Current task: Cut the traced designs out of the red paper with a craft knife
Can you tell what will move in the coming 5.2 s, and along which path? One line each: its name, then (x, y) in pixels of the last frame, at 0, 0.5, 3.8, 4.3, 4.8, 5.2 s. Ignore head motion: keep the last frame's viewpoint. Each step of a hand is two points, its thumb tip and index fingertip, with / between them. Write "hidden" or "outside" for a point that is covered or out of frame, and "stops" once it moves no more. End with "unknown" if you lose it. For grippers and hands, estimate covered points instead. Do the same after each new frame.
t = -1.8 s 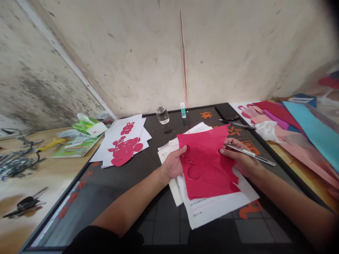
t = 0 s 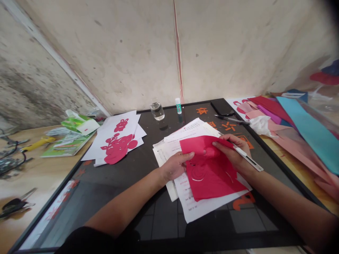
red paper with butterfly design: (210, 169) (210, 182) (204, 152) (203, 151) (204, 155) (205, 155)
craft knife: (248, 158) (249, 157) hidden hidden hidden (240, 161)
left hand: (196, 154)/(202, 152) (199, 136)/(204, 139) (181, 137)/(183, 128) (185, 139)/(189, 137) (198, 195)/(200, 181) (198, 196)/(200, 185)

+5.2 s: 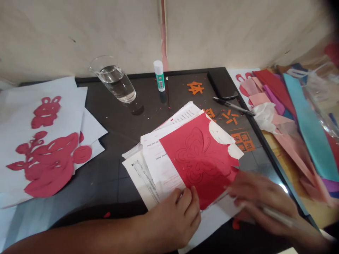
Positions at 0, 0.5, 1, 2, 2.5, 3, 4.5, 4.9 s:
red paper with butterfly design: (200, 159) (201, 155) (200, 156) (204, 158) (205, 157) (208, 154) (208, 155) (204, 153)
craft knife: (273, 213) (263, 145) (288, 189) (289, 195) (285, 192) (260, 230) (277, 244) (271, 222)
left hand: (196, 220)/(197, 205) (219, 210)/(214, 190) (204, 205)/(212, 192) (216, 215)/(221, 198) (210, 213)/(213, 199) (200, 179)/(200, 167) (217, 202)/(212, 183) (208, 198)/(211, 186)
right hand: (238, 193)/(229, 186) (245, 136)/(238, 137) (243, 176)/(249, 171) (251, 174)/(264, 176) (250, 171)/(262, 172) (240, 207)/(241, 212) (245, 214)/(237, 205) (238, 191)/(226, 180)

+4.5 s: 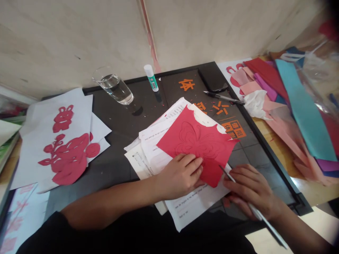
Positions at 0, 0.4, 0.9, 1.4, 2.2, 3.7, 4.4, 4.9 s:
red paper with butterfly design: (199, 143) (196, 141) (194, 140) (194, 140) (198, 142) (199, 142) (204, 144) (215, 148)
craft knife: (254, 210) (250, 193) (244, 188) (235, 194) (242, 199) (231, 192) (241, 196) (255, 199)
left hand: (207, 182)/(203, 167) (200, 180)/(202, 170) (201, 180)/(202, 169) (201, 175)/(200, 169) (199, 176)/(202, 171) (208, 184)/(205, 169) (200, 175)/(206, 163) (193, 164)/(197, 151)
right hand: (230, 189)/(222, 182) (225, 171)/(214, 162) (220, 169)/(209, 161) (219, 176)/(206, 164) (224, 182)/(211, 177) (225, 176)/(220, 181) (229, 190)/(230, 184) (244, 183)/(242, 183)

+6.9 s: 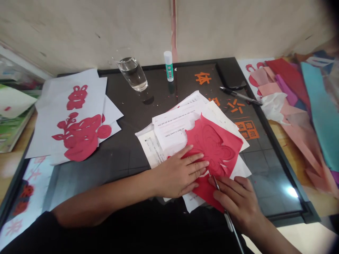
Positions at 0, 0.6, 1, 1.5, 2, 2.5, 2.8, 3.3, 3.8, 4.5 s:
red paper with butterfly design: (213, 155) (213, 162) (210, 165) (213, 160) (210, 159) (227, 162) (215, 175) (209, 176) (209, 195) (211, 190)
craft knife: (228, 215) (255, 217) (258, 199) (237, 212) (242, 212) (320, 245) (264, 190) (254, 173) (279, 213) outside
stack of white printed sheets: (175, 134) (178, 134) (172, 145) (168, 146) (181, 169) (186, 139) stops
left hand: (199, 185)/(207, 171) (180, 181)/(187, 176) (200, 218)/(201, 205) (228, 215)/(214, 193) (197, 128)/(200, 118) (206, 160)/(213, 161) (195, 197)/(212, 208) (214, 155)/(207, 152) outside (208, 201)/(221, 170)
right hand: (222, 192)/(214, 195) (243, 194)/(239, 201) (251, 177)/(242, 180) (242, 205)/(231, 204) (239, 196)/(229, 194) (276, 212)/(293, 218) (244, 173)/(255, 175) (233, 161)/(243, 155) (255, 187)/(268, 196) (263, 242)/(257, 250)

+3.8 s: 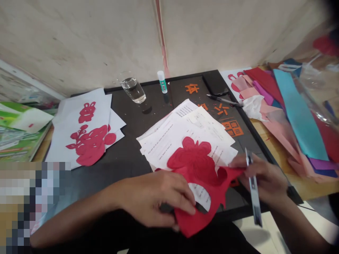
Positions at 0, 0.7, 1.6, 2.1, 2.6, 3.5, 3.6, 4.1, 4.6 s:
red paper with butterfly design: (197, 180) (204, 182) (201, 173) (204, 175) (204, 173) (206, 172) (206, 172) (205, 173) (201, 170)
craft knife: (253, 189) (251, 232) (262, 211) (264, 193) (268, 170) (248, 181) (249, 185) (249, 184) hidden
stack of white printed sheets: (177, 138) (177, 138) (185, 137) (180, 136) stops
left hand: (180, 229)/(199, 224) (202, 193)/(211, 164) (186, 165)/(191, 148) (183, 206)/(190, 200) (200, 194)/(199, 182) (197, 189)/(199, 168) (197, 189)/(200, 167) (196, 194)/(195, 171) (195, 191)/(194, 168)
right hand: (236, 172)/(245, 177) (249, 222)/(245, 229) (266, 197)/(249, 199) unknown

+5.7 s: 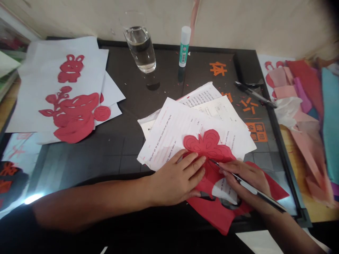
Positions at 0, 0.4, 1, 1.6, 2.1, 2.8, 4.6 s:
red paper with butterfly design: (212, 173) (212, 174) (212, 174) (212, 175) (212, 176) (213, 176) (216, 164)
craft knife: (249, 187) (250, 191) (251, 194) (254, 195) (257, 200) (264, 201) hidden
left hand: (201, 194)/(204, 170) (200, 195)/(203, 171) (200, 195)/(203, 171) (201, 195)/(204, 171) (201, 195)/(203, 171) (201, 195)/(204, 172) (208, 198)/(208, 157)
right hand: (226, 172)/(219, 166) (227, 174)/(219, 169) (228, 177)/(221, 173) (230, 176)/(223, 174) (232, 181)/(224, 177) (237, 183)/(227, 182) unknown

